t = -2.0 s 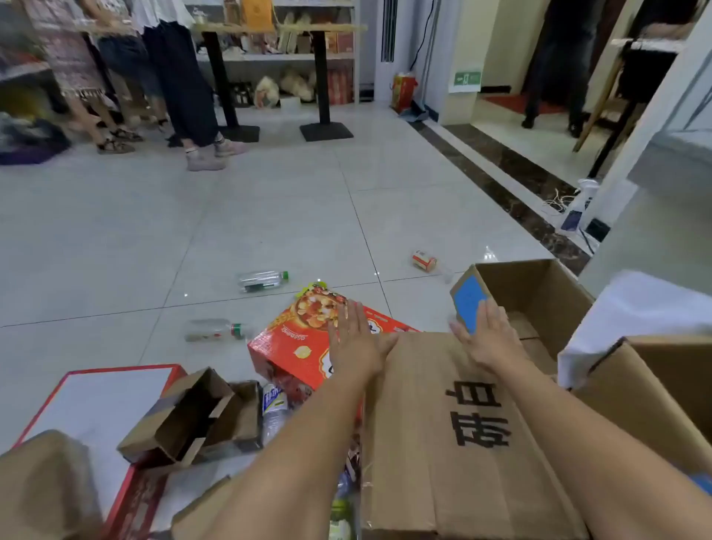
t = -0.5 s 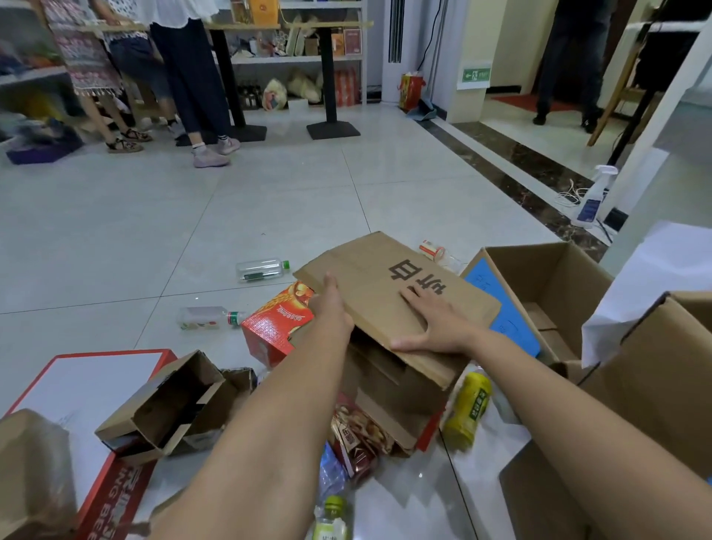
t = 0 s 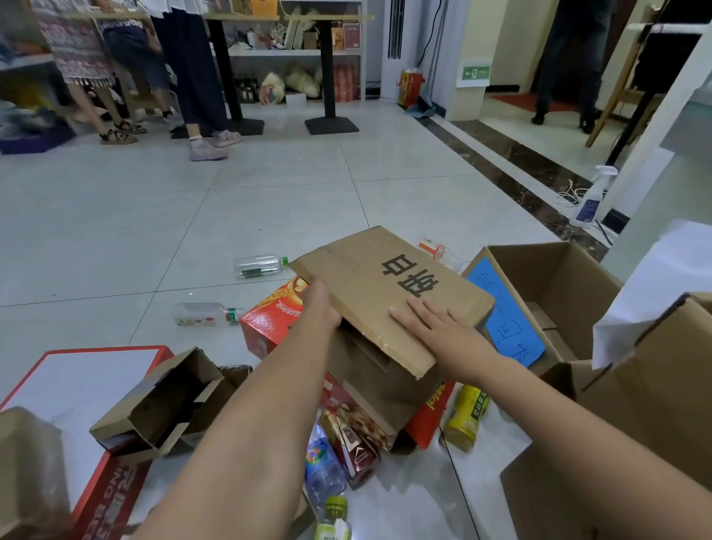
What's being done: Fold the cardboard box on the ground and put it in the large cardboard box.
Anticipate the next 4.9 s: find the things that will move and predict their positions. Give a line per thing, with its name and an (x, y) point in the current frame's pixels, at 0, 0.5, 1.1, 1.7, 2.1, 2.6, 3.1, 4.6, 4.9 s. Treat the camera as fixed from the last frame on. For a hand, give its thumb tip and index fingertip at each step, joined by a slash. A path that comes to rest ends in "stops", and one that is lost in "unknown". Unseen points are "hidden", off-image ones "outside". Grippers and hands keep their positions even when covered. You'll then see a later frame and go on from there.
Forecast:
brown cardboard box with black Chinese characters: (389, 317) (365, 306) (370, 292) (365, 293) (344, 303) (348, 306) (369, 278) hidden hidden
small plain brown cardboard box: (194, 488) (194, 488) (194, 488) (223, 507) (219, 527) (235, 494) (255, 370) hidden hidden
left hand: (323, 269)/(333, 274) (323, 379)/(326, 379) (350, 350)/(358, 358) (285, 443)/(266, 427) (289, 471)/(263, 447) (295, 416)/(289, 407) (293, 326)/(276, 316) unknown
right hand: (426, 371)/(392, 304) (392, 326)/(372, 288) (398, 315)/(385, 283) (384, 322)/(368, 293) (357, 323)/(344, 293) (362, 329)/(347, 294) (385, 297)/(364, 265) unknown

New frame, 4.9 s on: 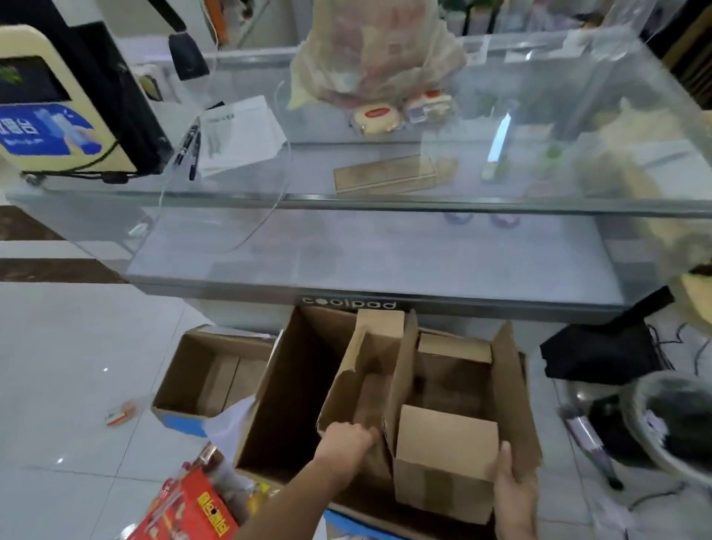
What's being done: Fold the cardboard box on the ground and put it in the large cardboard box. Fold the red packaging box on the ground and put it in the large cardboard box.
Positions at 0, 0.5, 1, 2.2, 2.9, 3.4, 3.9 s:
brown cardboard box with black Chinese characters: (456, 423) (442, 416) stops
small plain brown cardboard box: (365, 384) (375, 403) stops
red food packaging box: (187, 514) (187, 514) (187, 514) outside (186, 532) (195, 537) outside
left hand: (354, 450)/(364, 432) (351, 484)/(344, 437) (258, 507)/(231, 469) outside outside outside outside
right hand: (503, 446)/(505, 459) (405, 462)/(435, 441) (272, 473)/(280, 429) outside/(215, 537) (227, 512)/(232, 491) (245, 482)/(242, 494) (209, 532)/(206, 496)

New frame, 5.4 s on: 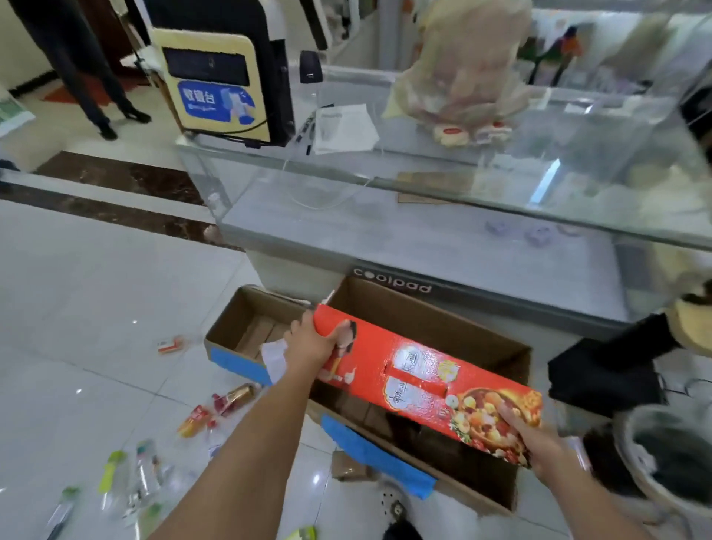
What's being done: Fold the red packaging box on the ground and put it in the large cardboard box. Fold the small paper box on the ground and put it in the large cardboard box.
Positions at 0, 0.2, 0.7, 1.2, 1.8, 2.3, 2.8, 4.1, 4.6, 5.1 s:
red food packaging box: (425, 384) (422, 407) (405, 425) (399, 428) stops
small shallow brown box with dark tape: outside outside outside outside outside outside outside outside outside (184, 524)
left hand: (344, 321)/(314, 318) (361, 338)/(334, 340) (353, 357)/(325, 354) (310, 391)/(298, 359) outside outside outside outside outside outside
right hand: (489, 406)/(500, 416) (485, 423)/(492, 436) (449, 430)/(459, 451) (376, 385)/(394, 361) (173, 515)/(189, 473) outside outside outside outside (187, 482)/(195, 492)

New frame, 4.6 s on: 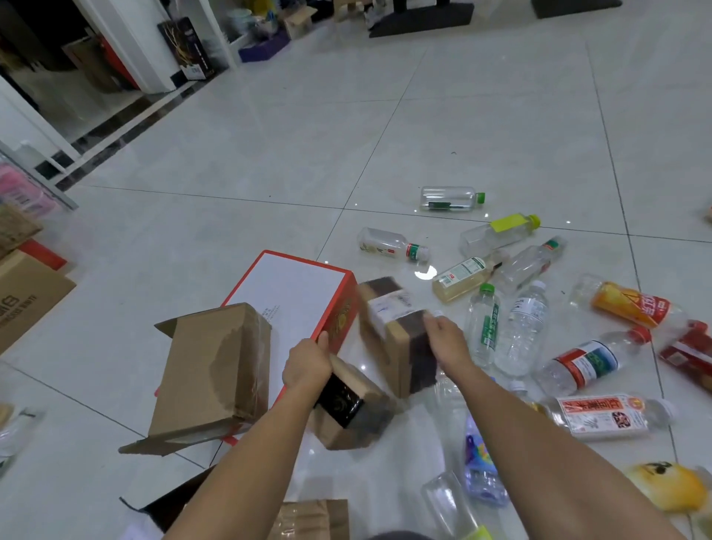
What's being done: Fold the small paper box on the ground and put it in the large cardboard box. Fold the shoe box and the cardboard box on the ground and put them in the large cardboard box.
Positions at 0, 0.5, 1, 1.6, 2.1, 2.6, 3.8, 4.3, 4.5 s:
small brown box with black label: (350, 406) (595, 242) hidden hidden hidden hidden hidden hidden hidden
small shallow brown box with dark tape: (395, 336) outside hidden hidden hidden hidden hidden hidden hidden
brown cardboard box sealed with clear tape: (311, 521) (311, 521) (311, 521) (311, 521) (311, 521) (311, 521) (311, 521) (311, 521) outside
left hand: (321, 331)/(318, 355) (507, 227)/(471, 274) unknown
right hand: (429, 311)/(422, 328) outside unknown

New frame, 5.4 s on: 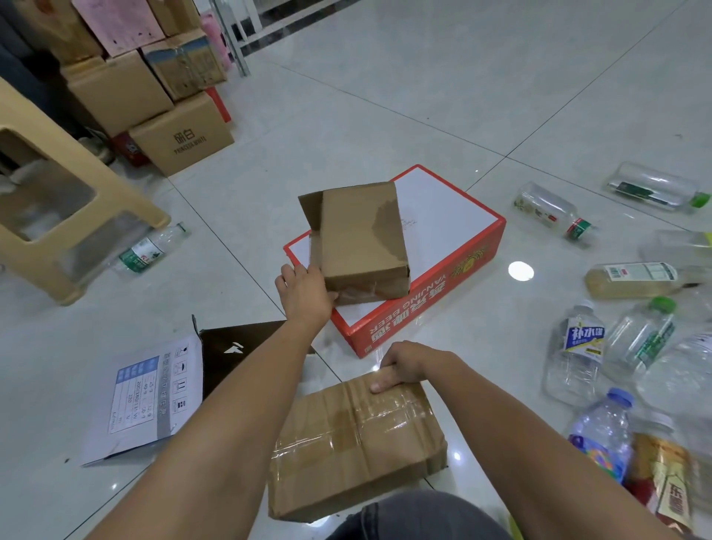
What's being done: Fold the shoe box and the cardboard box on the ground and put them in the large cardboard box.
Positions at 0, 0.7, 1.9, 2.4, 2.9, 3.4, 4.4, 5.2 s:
open brown cardboard box with dark stain: (358, 239) (318, 241) (374, 243) (376, 237) (397, 236) outside hidden hidden
brown cardboard box sealed with clear tape: (356, 445) (381, 412) (496, 329) (500, 335) (552, 300) hidden hidden hidden
left hand: (332, 285)/(313, 272) (315, 291)/(309, 305) (423, 294)/(419, 296) (428, 244)/(425, 268) (426, 242)/(409, 231) unknown
right hand: (367, 387)/(383, 384) (401, 365)/(410, 364) (486, 324)/(551, 282) (467, 351)/(532, 294) (517, 294)/(597, 239) unknown

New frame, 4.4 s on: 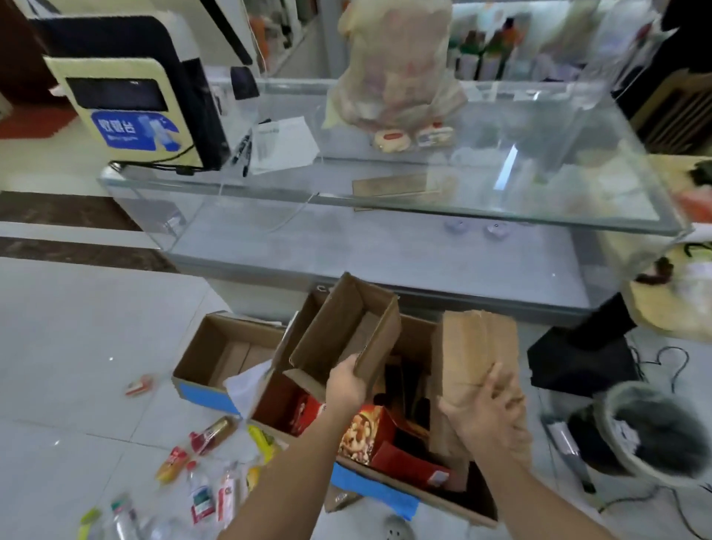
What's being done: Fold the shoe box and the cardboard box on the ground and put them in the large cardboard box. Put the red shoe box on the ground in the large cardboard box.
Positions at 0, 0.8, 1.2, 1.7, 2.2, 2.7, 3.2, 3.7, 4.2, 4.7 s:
open brown cardboard box with dark stain: (345, 336) (374, 362) (395, 377) (395, 377) hidden hidden hidden hidden hidden hidden
brown cardboard box sealed with clear tape: (481, 384) (469, 398) (451, 394) (451, 394) hidden hidden hidden hidden hidden hidden
left hand: (369, 372)/(372, 362) (392, 380)/(387, 363) (388, 394)/(375, 370) (305, 445)/(286, 414) outside outside outside outside outside outside
right hand: (435, 395)/(503, 362) (430, 381)/(488, 374) (421, 394)/(452, 383) (323, 427)/(339, 398) outside outside outside outside outside outside

